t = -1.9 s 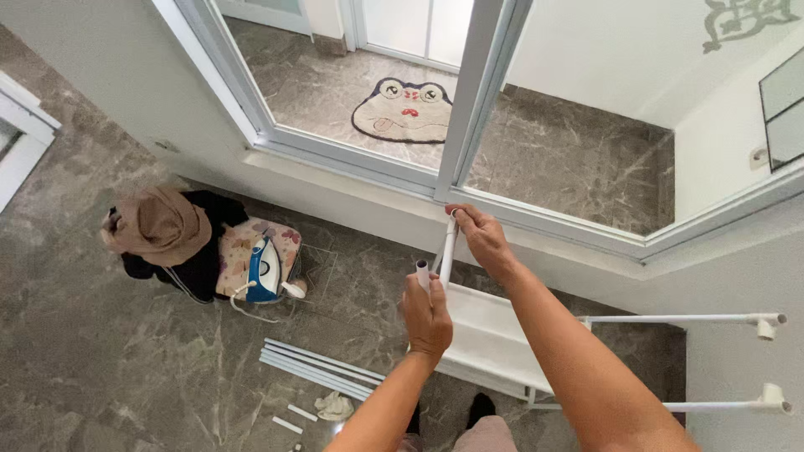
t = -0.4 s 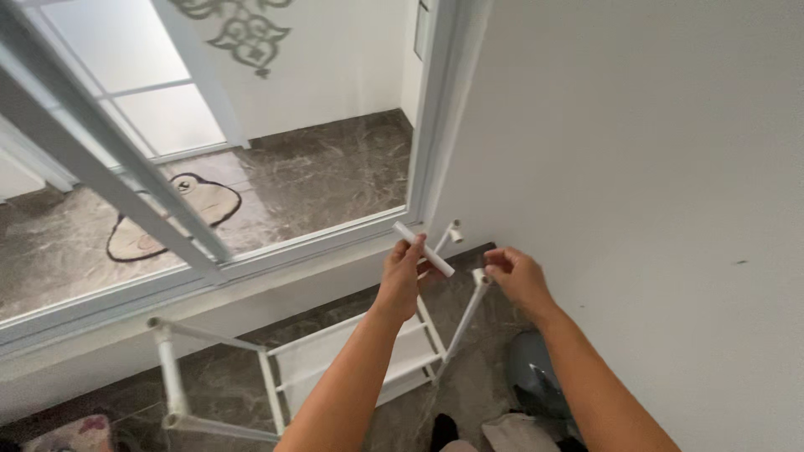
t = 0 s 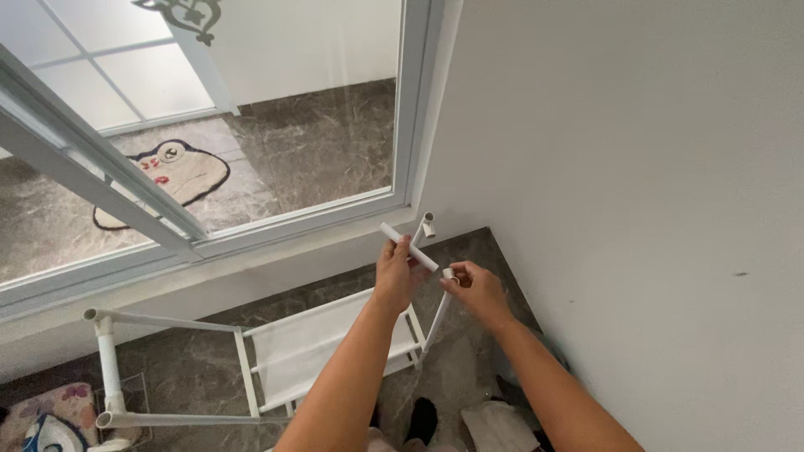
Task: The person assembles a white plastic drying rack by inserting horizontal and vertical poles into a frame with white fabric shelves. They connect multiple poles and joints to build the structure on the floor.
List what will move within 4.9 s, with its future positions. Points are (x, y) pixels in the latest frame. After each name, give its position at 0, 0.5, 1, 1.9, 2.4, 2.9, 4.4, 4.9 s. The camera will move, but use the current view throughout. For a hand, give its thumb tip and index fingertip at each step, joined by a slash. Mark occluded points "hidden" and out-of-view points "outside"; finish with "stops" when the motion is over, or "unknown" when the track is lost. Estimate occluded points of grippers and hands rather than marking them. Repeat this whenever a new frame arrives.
short white tube: (410, 247) (421, 252) (428, 249) (437, 254) (438, 248) (439, 248) (435, 253) (431, 251)
left hand: (404, 238)/(413, 237) (415, 240)/(424, 246) (426, 238)/(431, 243) (439, 222)/(436, 218) (430, 211)/(427, 209) (430, 213)/(426, 212) (428, 214)/(420, 202) (403, 215)/(419, 203)
right hand: (443, 283)/(451, 270) (447, 283)/(448, 266) (450, 286)/(449, 271) (442, 271)/(448, 265) (443, 272)/(449, 269) (442, 271)/(448, 270) (469, 266)/(448, 270) (464, 264)/(440, 267)

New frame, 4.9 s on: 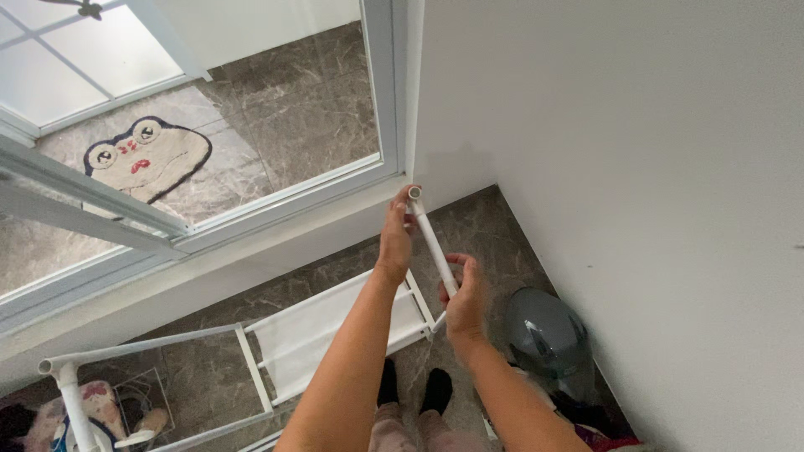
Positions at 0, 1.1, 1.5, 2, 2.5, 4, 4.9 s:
left hand: (399, 203)/(418, 186) (401, 221)/(394, 198) (183, 368)/(189, 348) outside outside outside outside
right hand: (473, 258)/(446, 260) (447, 246)/(451, 237) (192, 370)/(190, 363) outside outside outside outside

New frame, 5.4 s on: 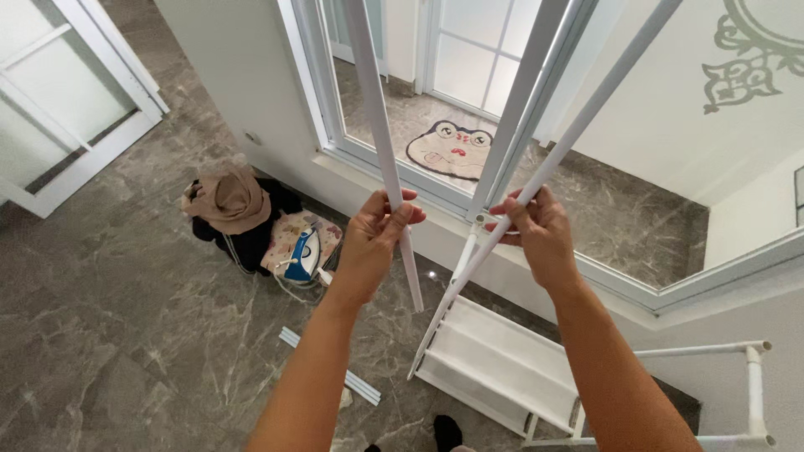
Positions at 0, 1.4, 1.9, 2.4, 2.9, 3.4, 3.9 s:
long white pole: (563, 147) (515, 123) (532, 92) (498, 78) stops
long white pole: (383, 144) (381, 142) (400, 124) (465, 90) (515, 94) (521, 95) (480, 94)
left hand: (408, 206)/(416, 200) (416, 199)/(419, 188) (423, 179)/(425, 167) (462, 111)/(473, 97) (496, 145)/(491, 152) (471, 151)/(485, 168) (492, 146)/(485, 112)
right hand: (513, 199)/(511, 199) (451, 230)/(466, 221) (471, 242)/(464, 219) (474, 167)/(472, 154) (494, 147)/(504, 139) (495, 152)/(507, 144) (474, 175)/(471, 151)

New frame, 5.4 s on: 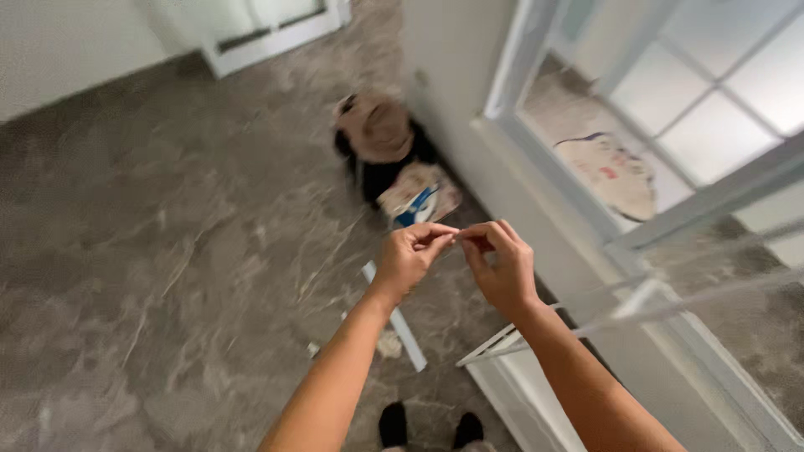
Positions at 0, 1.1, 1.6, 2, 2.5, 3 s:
pair of long white poles: (402, 326) (402, 326) (407, 315) (405, 307) (391, 239) (670, 245)
left hand: (449, 237)/(455, 233) (361, 303)/(362, 302) (360, 304)/(363, 304) (356, 300)/(358, 299) (376, 250)/(383, 245) (716, 421)/(722, 406)
right hand: (467, 240)/(467, 232) (391, 310)/(397, 304) (392, 311)/(398, 301) (393, 304)/(395, 299) (384, 275)/(389, 263) (666, 431)/(677, 405)

